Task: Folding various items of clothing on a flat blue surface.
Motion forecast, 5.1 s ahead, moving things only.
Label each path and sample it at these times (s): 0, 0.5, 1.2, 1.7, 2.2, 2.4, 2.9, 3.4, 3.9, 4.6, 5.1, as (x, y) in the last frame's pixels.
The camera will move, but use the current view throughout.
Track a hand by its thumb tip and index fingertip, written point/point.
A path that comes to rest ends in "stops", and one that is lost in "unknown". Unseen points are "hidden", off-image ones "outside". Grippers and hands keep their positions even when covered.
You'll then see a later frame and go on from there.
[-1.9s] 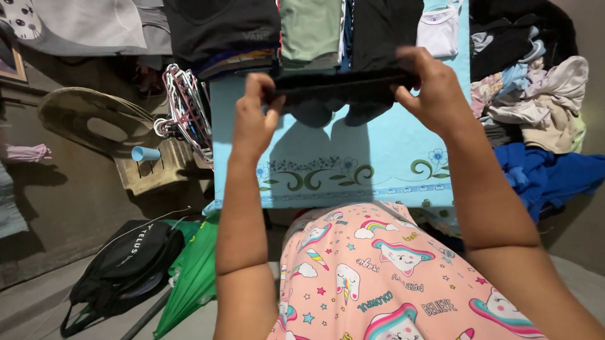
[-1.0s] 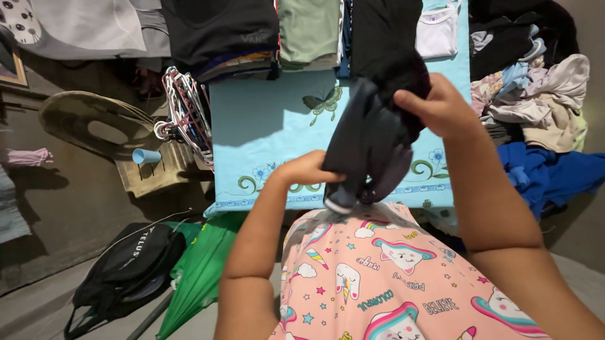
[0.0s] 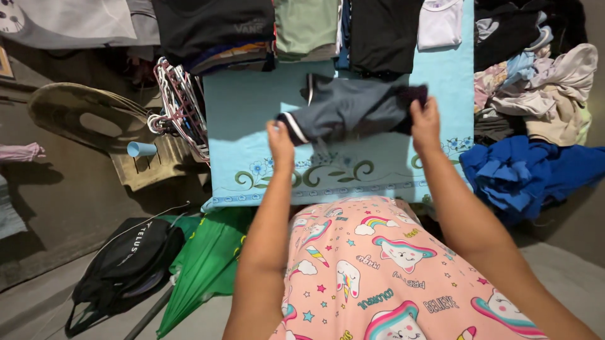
dark blue-gray shorts with white trim: (352, 109) (340, 135) (342, 137) (344, 103) (344, 130) (342, 132) (345, 132) (347, 132) (343, 133) (351, 136) (339, 136)
left hand: (280, 123)/(281, 120) (279, 165)/(276, 163) (308, 153)/(299, 159) (293, 106)/(287, 113) (312, 173)/(301, 175) (310, 171)/(303, 178) (299, 156)/(297, 158) (302, 140)/(308, 147) (297, 140)/(289, 144) (329, 115)/(331, 120) (308, 104)/(304, 108)
right hand: (413, 100)/(414, 99) (393, 148)/(399, 146) (385, 146)/(396, 146) (403, 95)/(401, 89) (390, 157)/(393, 149) (395, 151)/(396, 151) (399, 139)/(403, 138) (371, 156)/(377, 130) (368, 156)/(374, 129) (396, 136)/(410, 116) (398, 139)/(399, 133)

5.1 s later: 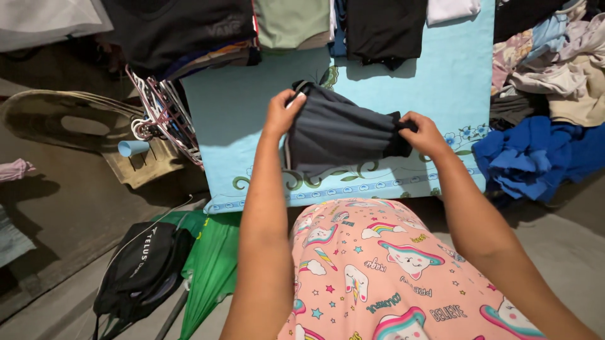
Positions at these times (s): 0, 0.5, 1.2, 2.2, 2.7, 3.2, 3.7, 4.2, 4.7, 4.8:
dark blue-gray shorts with white trim: (338, 130) (343, 128) (341, 125) (344, 85) (353, 148) (355, 148) (349, 143) (351, 142) (350, 131) (348, 131)
left hand: (304, 97)/(300, 101) (300, 121)/(288, 123) (312, 153)/(309, 157) (312, 112)/(304, 100) (329, 171)/(318, 168) (319, 140)/(313, 136) (307, 141)/(306, 141) (305, 137)/(310, 137) (313, 123)/(301, 110) (335, 130)/(328, 111)
right hand: (401, 131)/(402, 124) (387, 122)/(393, 117) (383, 99)/(388, 92) (401, 63)/(401, 52) (388, 163)/(393, 150) (390, 131)/(395, 121) (375, 120)/(377, 112) (380, 122)/(387, 123) (370, 107)/(378, 90) (359, 118)/(361, 100)

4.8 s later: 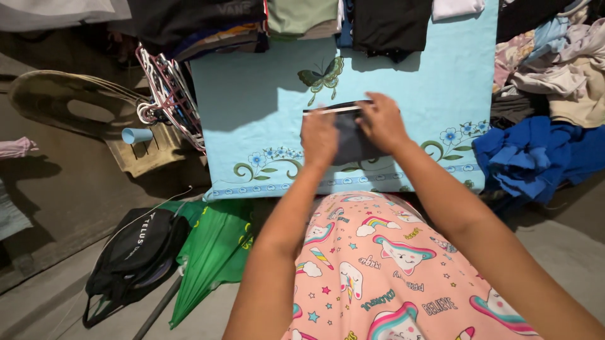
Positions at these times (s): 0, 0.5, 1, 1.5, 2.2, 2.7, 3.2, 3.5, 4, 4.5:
dark blue-gray shorts with white trim: (348, 133) (353, 137) (350, 155) (351, 155) outside outside outside stops
beige shorts with tie: (579, 100) (579, 100) (579, 100) (579, 100) (579, 100) (579, 100) (579, 100) (579, 100) (579, 100) (584, 123)
left hand: (336, 131)/(330, 111) (358, 154)/(351, 149) (330, 159)/(331, 162) (343, 165)/(341, 157) (310, 3)/outside (334, 1)/outside (358, 42)/(348, 2) (405, 103)/(414, 67) (437, 135)/(445, 112) (451, 141)/(460, 119)
right hand: (361, 120)/(364, 102) (356, 127)/(356, 105) (364, 149)/(375, 146) (367, 159)/(367, 156) outside outside (382, 42)/(405, 10) (461, 93)/(487, 80) (525, 138)/(552, 139) (574, 135)/(572, 136)

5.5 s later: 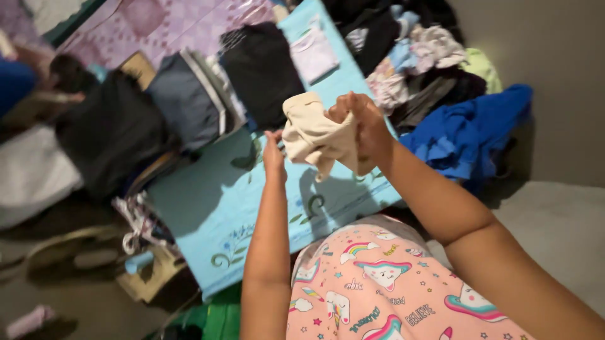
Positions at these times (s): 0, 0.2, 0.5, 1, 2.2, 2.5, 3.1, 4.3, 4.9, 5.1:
beige shorts with tie: (320, 135) (306, 160) (301, 171) (297, 170) (281, 165) (291, 146) (283, 173) (302, 175) (275, 163) (263, 169)
left hand: (261, 135)/(280, 130) (264, 159)/(292, 158) (297, 172)/(295, 166) (277, 181)/(267, 171) (255, 167)/(258, 173) (287, 172)/(302, 166) (273, 178)/(276, 168) (323, 187)/(323, 181) (229, 161)/(230, 157) (257, 159)/(260, 154)
right hand: (353, 94)/(353, 124) (315, 128)/(327, 140) (300, 168)/(304, 163) (295, 165)/(293, 164) (291, 152)/(284, 149) (297, 162)/(292, 152) (289, 185)/(279, 171) (298, 160)/(286, 162) (303, 145)/(290, 157) (314, 180)/(322, 180)

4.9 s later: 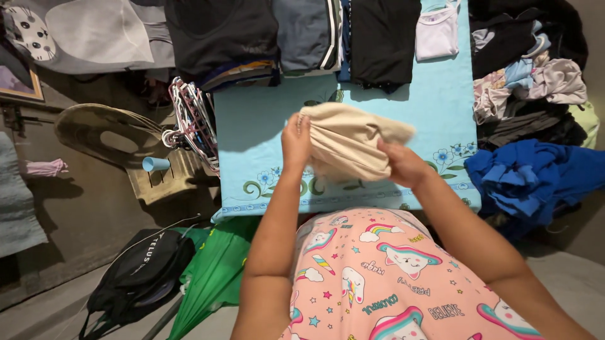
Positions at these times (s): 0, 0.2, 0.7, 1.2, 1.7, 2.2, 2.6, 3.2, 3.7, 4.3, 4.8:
beige shorts with tie: (350, 142) (340, 141) (362, 163) (322, 114) (343, 142) (343, 148) (345, 152) (356, 150) (350, 128) (343, 151) (345, 151)
left hand: (307, 117)/(308, 114) (340, 129)/(341, 126) (346, 147)/(334, 140) (307, 164)/(306, 165) (307, 173)/(296, 174) (314, 195)/(303, 192) (318, 158)/(305, 137) (327, 149)/(319, 151) (317, 160)/(303, 155) (316, 162)/(307, 162) (313, 162)/(301, 153)
right hand: (385, 138)/(364, 143) (370, 175)/(376, 180) (363, 150)/(360, 155) (387, 114)/(392, 107) (369, 167)/(372, 177) (365, 172)/(372, 177) (378, 142)/(388, 139) (378, 153)/(377, 151) (380, 148)/(384, 138) (372, 150)/(375, 147) (378, 143)/(387, 140)

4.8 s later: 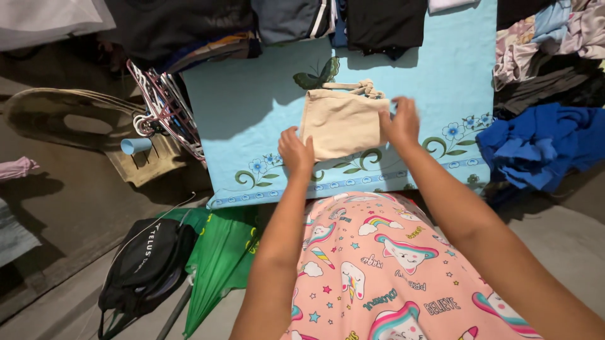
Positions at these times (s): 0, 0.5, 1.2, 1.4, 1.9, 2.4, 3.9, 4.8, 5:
beige shorts with tie: (344, 123) (336, 125) (333, 94) (341, 85) (346, 137) (344, 127) (341, 132) (341, 125) (345, 124)
left hand: (309, 137)/(296, 128) (353, 157)/(353, 171) (311, 117)/(306, 107) (318, 120)/(313, 105) (318, 165)/(321, 157) (320, 128)/(301, 124) (313, 132)/(315, 128) (348, 137)/(344, 111) (353, 141)/(343, 113)
right hand: (381, 112)/(391, 107) (351, 118)/(353, 112) (359, 102)/(355, 85) (376, 98)/(375, 67) (374, 146)/(373, 140) (368, 119)/(377, 120) (362, 140)/(366, 124) (362, 118)/(364, 108) (347, 146)/(349, 114)

